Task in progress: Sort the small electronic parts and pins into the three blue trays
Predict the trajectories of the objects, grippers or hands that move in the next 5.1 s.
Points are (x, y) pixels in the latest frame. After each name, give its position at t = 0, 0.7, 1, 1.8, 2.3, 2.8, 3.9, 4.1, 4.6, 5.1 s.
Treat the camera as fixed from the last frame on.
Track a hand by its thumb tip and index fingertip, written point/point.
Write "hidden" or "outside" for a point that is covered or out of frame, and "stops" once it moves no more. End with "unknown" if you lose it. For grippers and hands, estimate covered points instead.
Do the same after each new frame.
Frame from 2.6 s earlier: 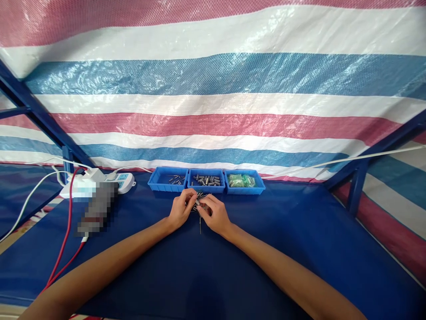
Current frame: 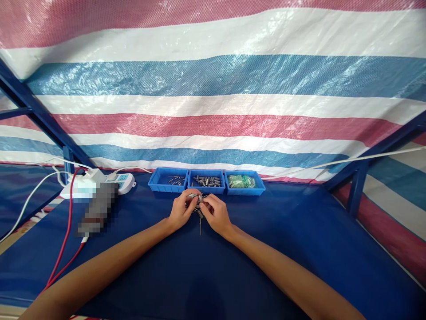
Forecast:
right hand: (202, 204)/(201, 206) (203, 203)/(201, 205) (205, 201)/(203, 203) (208, 198)/(206, 196) (207, 198)/(204, 196) (206, 198)/(204, 197) (204, 201)/(202, 201) (204, 201)/(202, 201) (205, 201)/(202, 197) (204, 201)/(201, 197)

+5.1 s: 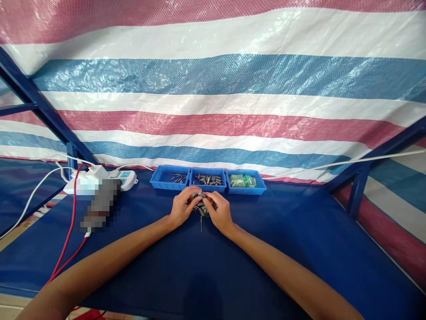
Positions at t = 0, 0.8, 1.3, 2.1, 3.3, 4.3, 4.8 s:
thin metal pin: (201, 225) (201, 225) (199, 224) (204, 193) stops
right hand: (206, 199)/(202, 195) (215, 182)/(212, 183) (199, 228)/(201, 224) (208, 194)/(206, 194) (209, 196)/(206, 197) (211, 196)/(209, 192) (212, 196)/(208, 192)

